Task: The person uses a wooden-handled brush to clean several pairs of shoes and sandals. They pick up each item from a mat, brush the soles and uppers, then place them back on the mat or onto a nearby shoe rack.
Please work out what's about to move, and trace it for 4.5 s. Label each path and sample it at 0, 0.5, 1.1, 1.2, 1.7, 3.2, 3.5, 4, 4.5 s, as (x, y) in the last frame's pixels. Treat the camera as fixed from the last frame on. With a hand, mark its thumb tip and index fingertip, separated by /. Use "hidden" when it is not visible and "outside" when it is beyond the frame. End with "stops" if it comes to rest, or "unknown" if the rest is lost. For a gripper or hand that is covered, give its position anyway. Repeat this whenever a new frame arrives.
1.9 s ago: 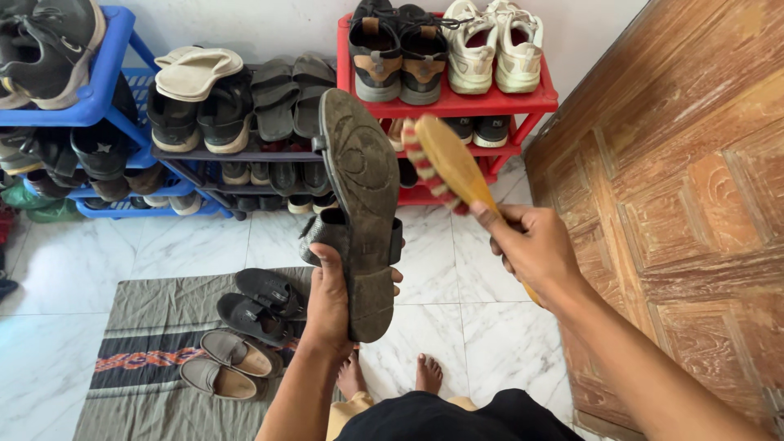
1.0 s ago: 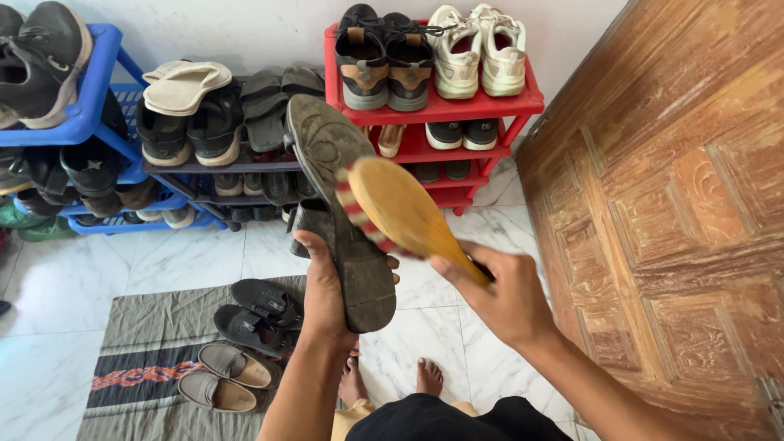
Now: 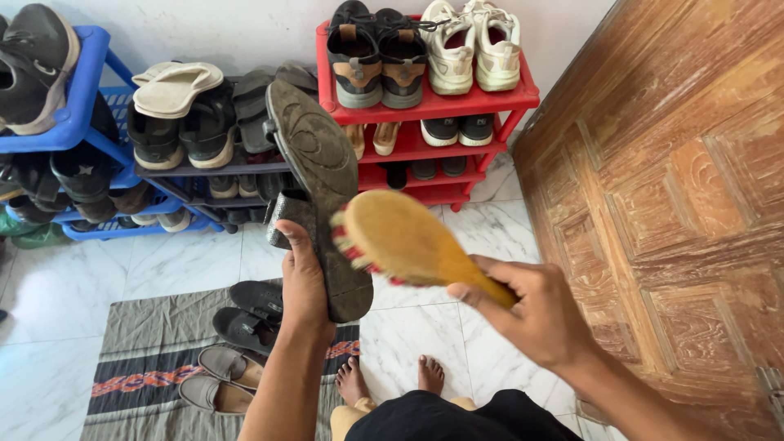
wooden-handled shoe brush: (419, 247) (395, 272) (438, 292) (438, 288) (418, 210) (428, 247) (430, 252) (466, 268) (484, 289)
black toe-loop sandal: (318, 198) (289, 189) (277, 197) (270, 199) (304, 202) (352, 216) (356, 231) (394, 248) (414, 265)
left hand: (282, 223)/(340, 223) (255, 223)/(322, 208) (233, 227)/(309, 201) (228, 228)/(304, 200) (250, 231)/(343, 225) (364, 205)/(329, 209) (381, 221)/(328, 234) (380, 260)/(341, 273) (383, 306)/(382, 319)
right hand: (458, 295)/(471, 262) (442, 314)/(449, 282) (458, 332)/(472, 307) (463, 334)/(475, 309) (454, 270)/(459, 248) (396, 308)/(419, 294) (406, 312)/(419, 304) (437, 303)/(444, 313) (452, 309)/(460, 320)

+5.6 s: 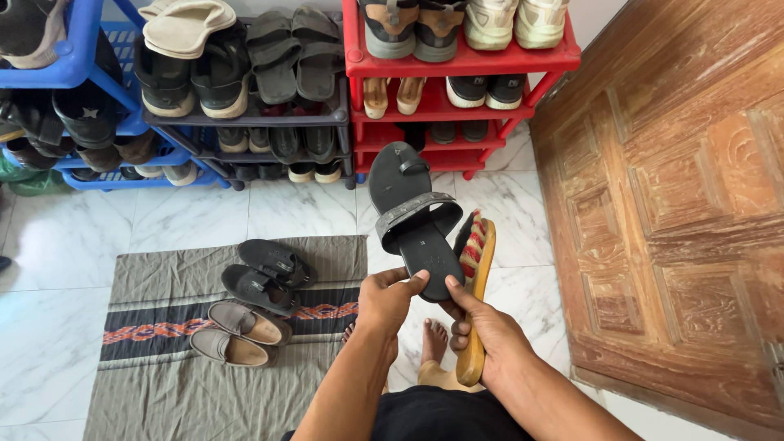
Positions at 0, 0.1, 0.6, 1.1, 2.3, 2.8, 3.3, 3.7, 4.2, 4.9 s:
wooden-handled shoe brush: (479, 276) (473, 281) (466, 293) (472, 240) (408, 188) (413, 190) (417, 191) (440, 228) (476, 235) (388, 306)
black toe-loop sandal: (415, 220) (405, 225) (389, 253) (411, 197) (394, 166) (388, 156) (382, 145) (378, 137) stops
left hand: (425, 275)/(414, 274) (418, 278)/(409, 277) (402, 290)/(401, 296) (348, 267)/(355, 272) (369, 218)/(370, 227) (366, 222)/(368, 231) (363, 228)/(365, 237) (342, 231)/(344, 241) (320, 231)/(324, 238) (205, 370)/(218, 366)
right hand: (451, 283)/(451, 296) (442, 288)/(443, 300) (433, 305)/(438, 312) (442, 249)/(449, 257) (409, 173)/(406, 176) unknown

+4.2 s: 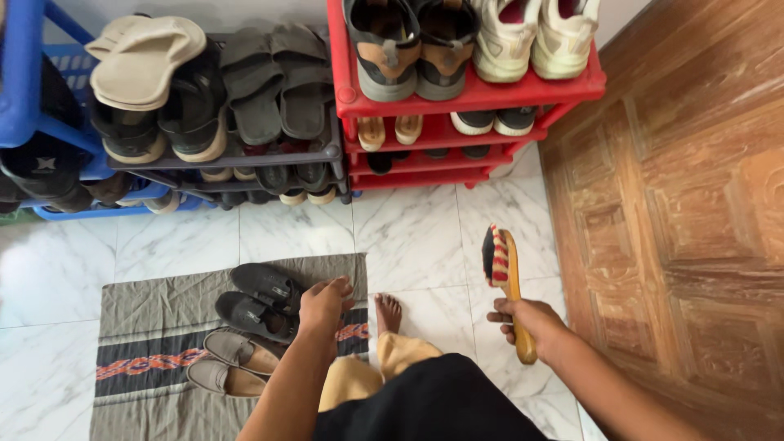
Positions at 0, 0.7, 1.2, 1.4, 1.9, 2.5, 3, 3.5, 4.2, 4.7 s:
wooden-handled shoe brush: (506, 272) (420, 360) (345, 431) outside (281, 393) (281, 339) (279, 354) (313, 377) (461, 422) outside
grey-brown loafer: (243, 352) (243, 352) (243, 352) (243, 352) (243, 352) (264, 350) (251, 359) (306, 365) (401, 392) (474, 372)
left hand: (344, 281)/(346, 283) (231, 436)/(242, 424) outside outside (239, 432)/(248, 431) (269, 353)/(277, 353) (274, 369)/(281, 361) outside outside outside
right hand: (497, 304)/(494, 305) (421, 401)/(420, 391) outside outside (304, 413)/(307, 413) (289, 355)/(291, 358) (284, 377)/(292, 375) (300, 440)/(331, 428) outside outside

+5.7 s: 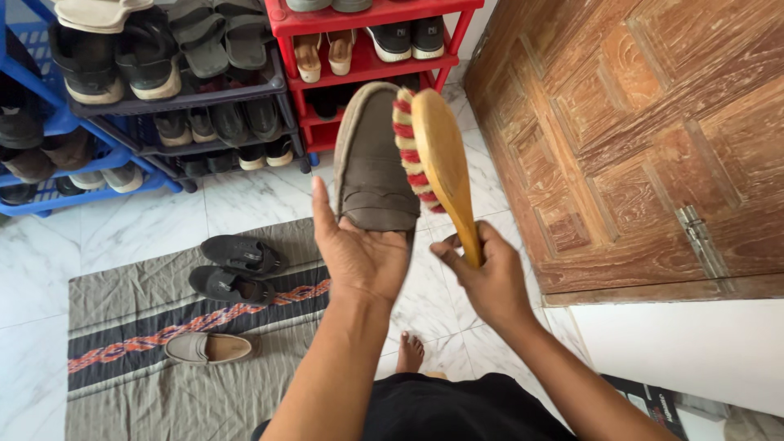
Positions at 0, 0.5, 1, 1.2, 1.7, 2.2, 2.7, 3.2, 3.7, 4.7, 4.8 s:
wooden-handled shoe brush: (439, 165) (374, 196) (406, 135) (450, 98) (384, 161) (436, 145) (426, 149) (439, 107) (339, 172) (362, 158) (341, 196)
grey-brown loafer: (374, 184) (379, 146) (370, 214) (360, 210) (358, 218) (358, 209) (354, 200) (354, 196) (307, 245) (296, 251) (295, 260)
left hand: (308, 182)/(373, 162) (274, 213)/(356, 169) (267, 216)/(365, 171) (261, 217)/(357, 177) (253, 213)/(354, 161) (258, 212)/(359, 160) (261, 201)/(352, 159) (295, 190)/(342, 157) (368, 202)/(369, 195) (352, 216)/(346, 211) (369, 236)/(351, 223)
right hand: (433, 248)/(452, 251) (421, 236)/(433, 190) (462, 171)/(463, 137) (489, 143)/(511, 117) (443, 212)/(456, 184) (478, 204)/(496, 181) (475, 206)/(490, 177) (478, 168)/(490, 166) (420, 227)/(400, 181) (437, 210)/(447, 184) (420, 238)/(426, 216)

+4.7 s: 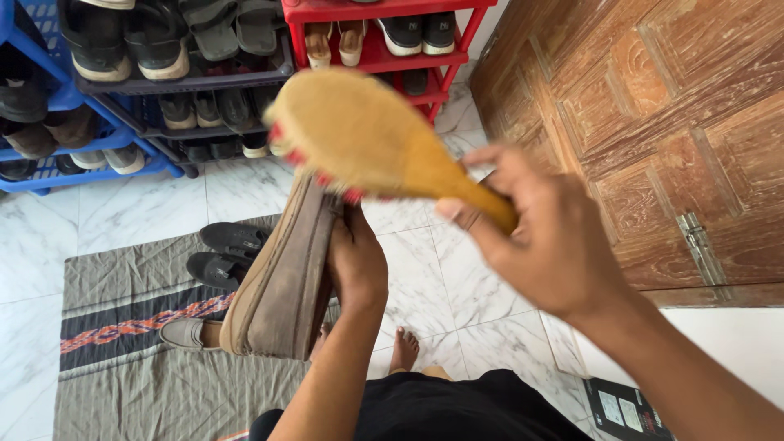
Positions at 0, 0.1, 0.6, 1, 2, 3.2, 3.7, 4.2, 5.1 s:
wooden-handled shoe brush: (380, 147) (356, 183) (459, 82) (393, 126) (357, 49) (421, 55) (445, 165) (414, 9) (434, 145)
grey-brown loafer: (300, 239) (298, 249) (319, 222) (310, 233) (332, 212) (344, 202) (319, 169) (352, 181) (334, 167)
left hand: (359, 208)/(352, 203) (373, 230)/(356, 217) (372, 229)/(346, 207) (368, 213)/(354, 200) (339, 206)/(337, 184) (280, 181)/(324, 169) (238, 155)/(289, 131) (287, 164)/(335, 149) (268, 150)/(318, 129)
right hand: (452, 204)/(463, 180) (433, 230)/(440, 210) (500, 132)/(515, 126) (458, 185)/(465, 169) (456, 32)/outside (473, 104)/(487, 115) (485, 206)/(494, 201) (470, 53)/(479, 106) (471, 179)/(474, 178)

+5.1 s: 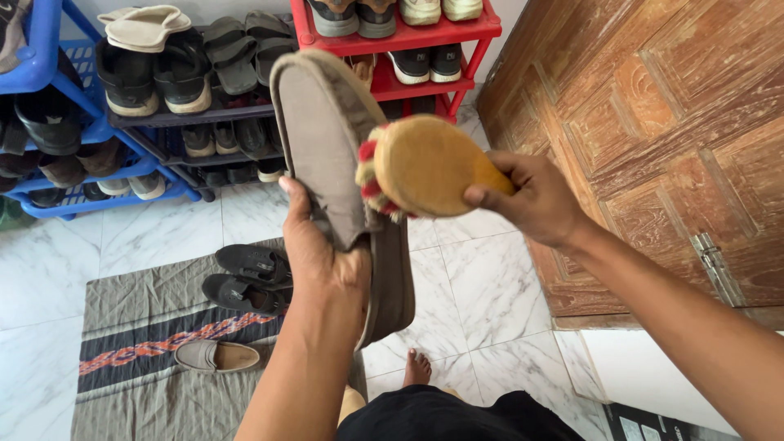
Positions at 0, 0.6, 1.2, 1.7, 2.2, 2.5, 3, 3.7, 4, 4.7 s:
wooden-handled shoe brush: (435, 168) (439, 238) (404, 71) (410, 202) (380, 167) (430, 184) (383, 164) (422, 139) (431, 189) (453, 195)
grey-brown loafer: (341, 190) (323, 151) (349, 201) (349, 173) (350, 221) (333, 193) (344, 218) (320, 193) (304, 172) (313, 164)
left hand: (280, 175)/(325, 155) (257, 142)/(302, 120) (237, 208)/(338, 153) (238, 212)/(350, 163) (237, 213)/(343, 159) (220, 217)/(324, 149) (233, 222)/(331, 160) (212, 221)/(304, 155) (181, 199)/(284, 136) (179, 191)/(289, 126)
right hand: (469, 199)/(474, 198) (472, 270)/(485, 247) (431, 113)/(494, 128) (439, 218)/(486, 213) (412, 193)/(466, 190) (450, 206)/(490, 203) (397, 200)/(452, 181) (445, 165)/(482, 198) (462, 205)/(472, 222) (490, 208)/(476, 250)

